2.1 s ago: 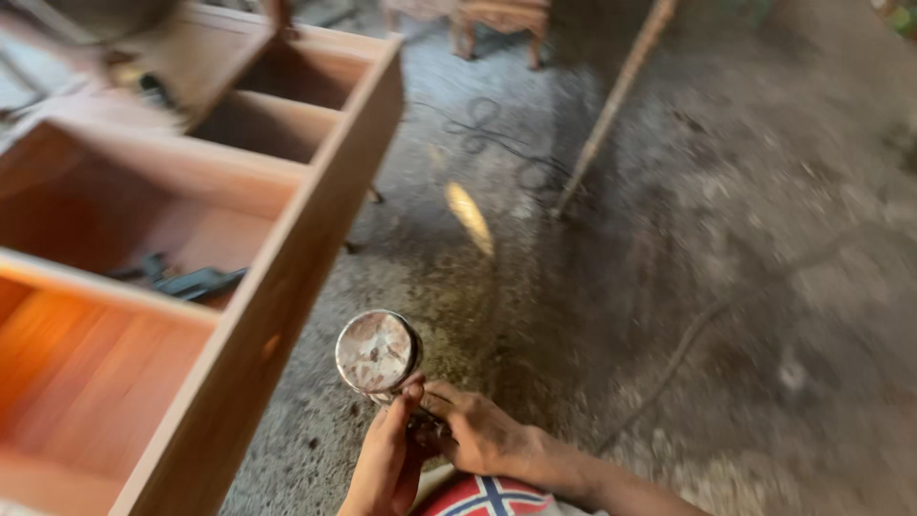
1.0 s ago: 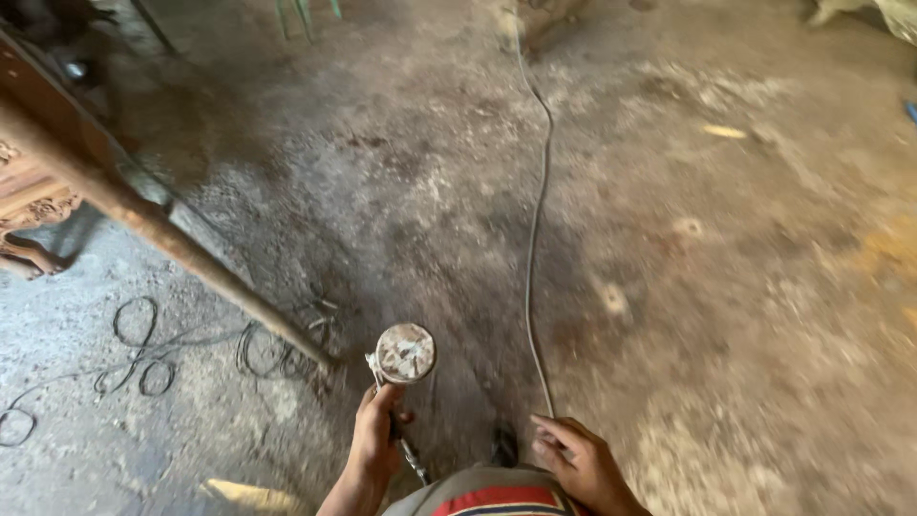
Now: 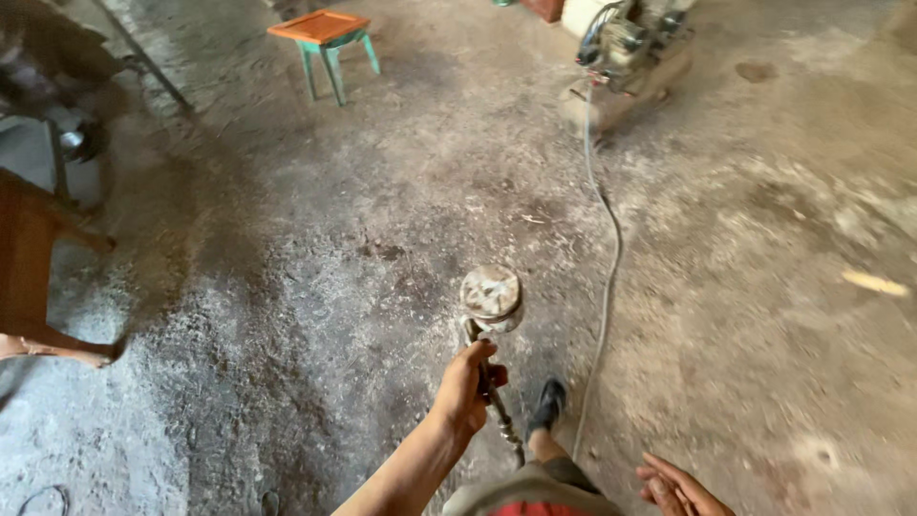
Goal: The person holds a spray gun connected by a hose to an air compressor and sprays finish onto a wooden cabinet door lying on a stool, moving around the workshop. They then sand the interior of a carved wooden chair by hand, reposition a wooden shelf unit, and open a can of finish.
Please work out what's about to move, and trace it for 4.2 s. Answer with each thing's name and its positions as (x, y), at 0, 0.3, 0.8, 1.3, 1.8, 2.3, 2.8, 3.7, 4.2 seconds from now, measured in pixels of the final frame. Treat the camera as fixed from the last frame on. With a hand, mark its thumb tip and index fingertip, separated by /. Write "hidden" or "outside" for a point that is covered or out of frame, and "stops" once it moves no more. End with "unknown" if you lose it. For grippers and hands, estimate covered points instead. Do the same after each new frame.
metal spray gun with cup: (487, 324) (500, 222) (477, 129) (508, 54) (503, 52) (505, 50) (494, 38) outside outside
long grey air hose: (612, 280) (612, 280) (612, 280) (612, 280) (612, 280) (612, 280) (612, 280) (481, 68) (498, 31)
left hand: (489, 347)/(490, 348) (498, 237)/(498, 238) (485, 138)/(492, 143) (514, 60)/(520, 68) (512, 58)/(515, 65) (515, 54)/(513, 62) (498, 40)/(501, 49) outside outside
right hand: (658, 471)/(647, 451) (626, 281)/(616, 273) (587, 136)/(580, 130) (611, 99)/(611, 98) (593, 87)/(599, 90) (593, 97)/(594, 101) (570, 84)/(574, 92) (483, 8)/(473, 8) outside

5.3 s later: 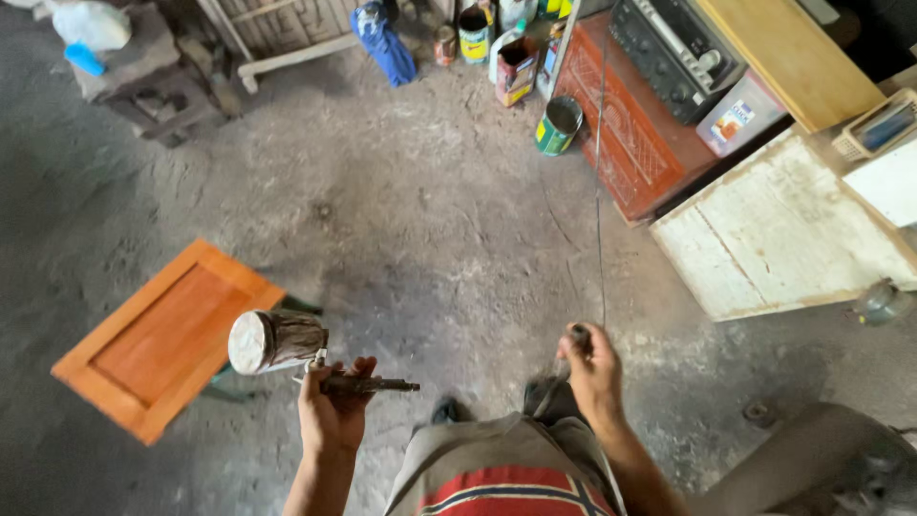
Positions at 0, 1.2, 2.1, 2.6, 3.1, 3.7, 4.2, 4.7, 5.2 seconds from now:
metal spray gun with cup: (301, 354) (499, 141) (543, 121) (536, 120) hidden hidden hidden hidden hidden
long grey air hose: (562, 370) (540, 232) stops
left hand: (324, 366)/(339, 365) (505, 154)/(503, 154) (547, 120)/(531, 129) (463, 235)/(459, 241) (408, 173)/(409, 180) (309, 248)/(326, 258) (283, 322)/(298, 327) outside outside
right hand: (566, 339)/(571, 327) (531, 238)/(536, 235) (530, 247)/(530, 251) (554, 252)/(556, 256) (455, 129)/(455, 131) (320, 155)/(309, 160) (234, 248)/(223, 257) (175, 489)/(165, 503) outside

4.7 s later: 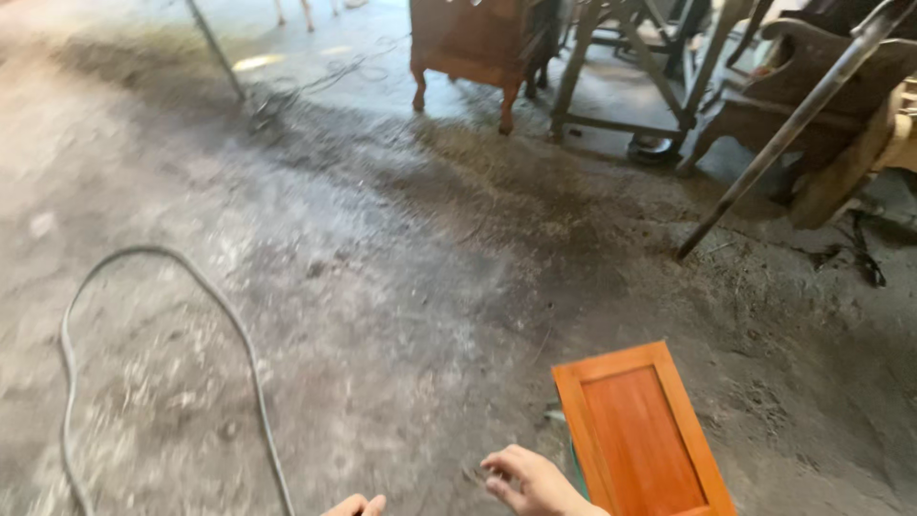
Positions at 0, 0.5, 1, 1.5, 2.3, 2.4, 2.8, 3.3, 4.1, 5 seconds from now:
left hand: (382, 498)/(369, 514) (453, 309)/(453, 301) (446, 213)/(444, 215) (475, 36)/(476, 37) outside outside outside outside outside outside
right hand: (491, 483)/(489, 465) (490, 310)/(492, 304) (494, 155)/(494, 153) (527, 55)/(527, 51) outside outside (465, 23)/(460, 9) outside outside outside

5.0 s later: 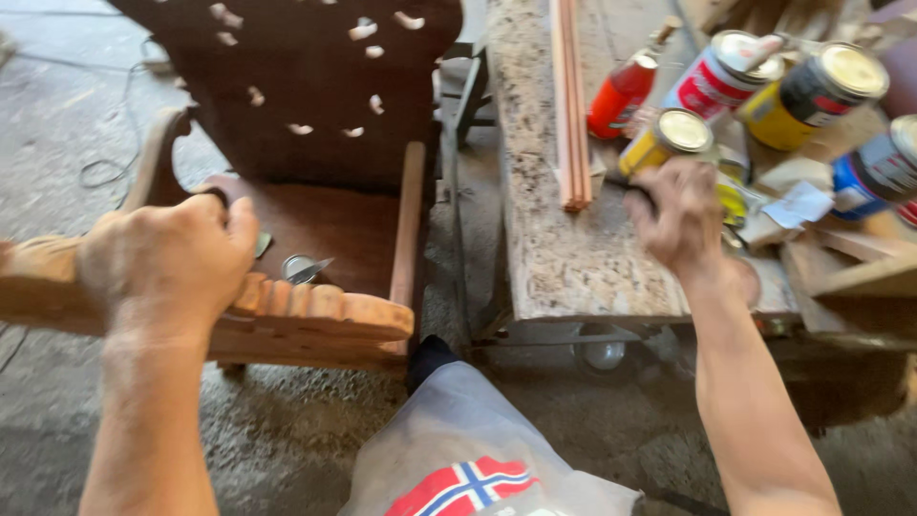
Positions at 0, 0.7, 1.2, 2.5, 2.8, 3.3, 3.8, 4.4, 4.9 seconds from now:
small yellow tin can: (299, 271) (299, 271) (290, 279) (596, 262) (591, 248) (582, 262) (633, 182) hidden hidden
left hand: (246, 201)/(217, 231) (223, 240)/(203, 236) (235, 245)/(192, 227) (223, 225)/(219, 223) (225, 211)/(213, 235) (228, 208)/(217, 234) (235, 202)/(225, 232) (300, 248)/(263, 191) (162, 459)/(104, 399)
right hand: (631, 202)/(643, 184) (301, 242)/(274, 220) (286, 296)/(264, 272) (617, 258)/(612, 231) (672, 237)/(690, 199) (549, 260)/(562, 174) (610, 194)/(646, 129) (573, 155)/(632, 109) (141, 354)/(147, 248)

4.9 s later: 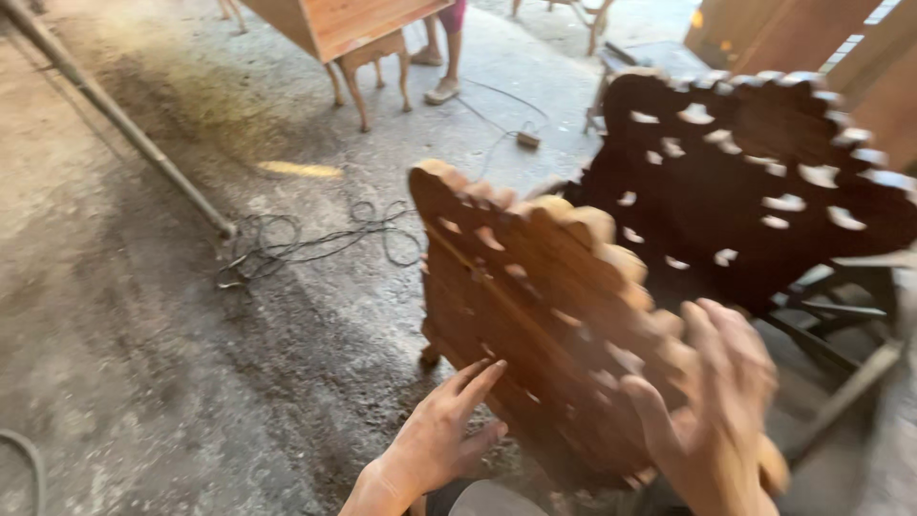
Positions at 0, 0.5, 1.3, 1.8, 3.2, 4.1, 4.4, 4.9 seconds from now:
bunch of sandpaper scraps: (530, 295) (530, 295) (530, 295) (530, 295) (514, 333) (513, 339) (497, 341) (502, 341)
left hand: (499, 429)/(499, 359) (326, 327)/(324, 330) (390, 177)/(397, 174) (448, 209)/(461, 209) (561, 332)/(564, 330) (517, 343)/(532, 359) (502, 359)/(510, 367) (513, 349)/(521, 356)
right hand: (628, 373)/(682, 309) (358, 326)/(350, 286) (437, 141)/(457, 126) (470, 211)/(478, 215) (463, 232)/(461, 241) (448, 234)/(451, 245) stops

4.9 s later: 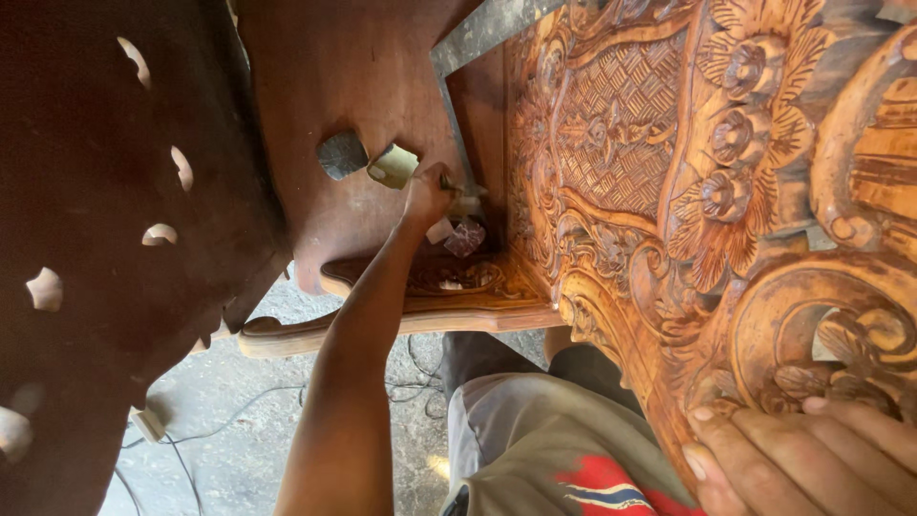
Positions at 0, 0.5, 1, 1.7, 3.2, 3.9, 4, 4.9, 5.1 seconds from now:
bunch of sandpaper scraps: (453, 201) (472, 232) (386, 171) (403, 170) (395, 109) outside outside outside outside
flat grey metal scraper: (341, 155) (341, 155) (321, 158) (353, 171) hidden outside outside outside outside
left hand: (465, 181)/(458, 166) (491, 219)/(482, 214) (367, 128)/(362, 118) (385, 152)/(381, 145) (412, 103)/(400, 87) outside outside outside outside
right hand: (696, 434)/(706, 410) (683, 413)/(696, 391) (677, 397)/(691, 374) (686, 404)/(704, 377) (724, 412)/(725, 368) outside outside outside outside

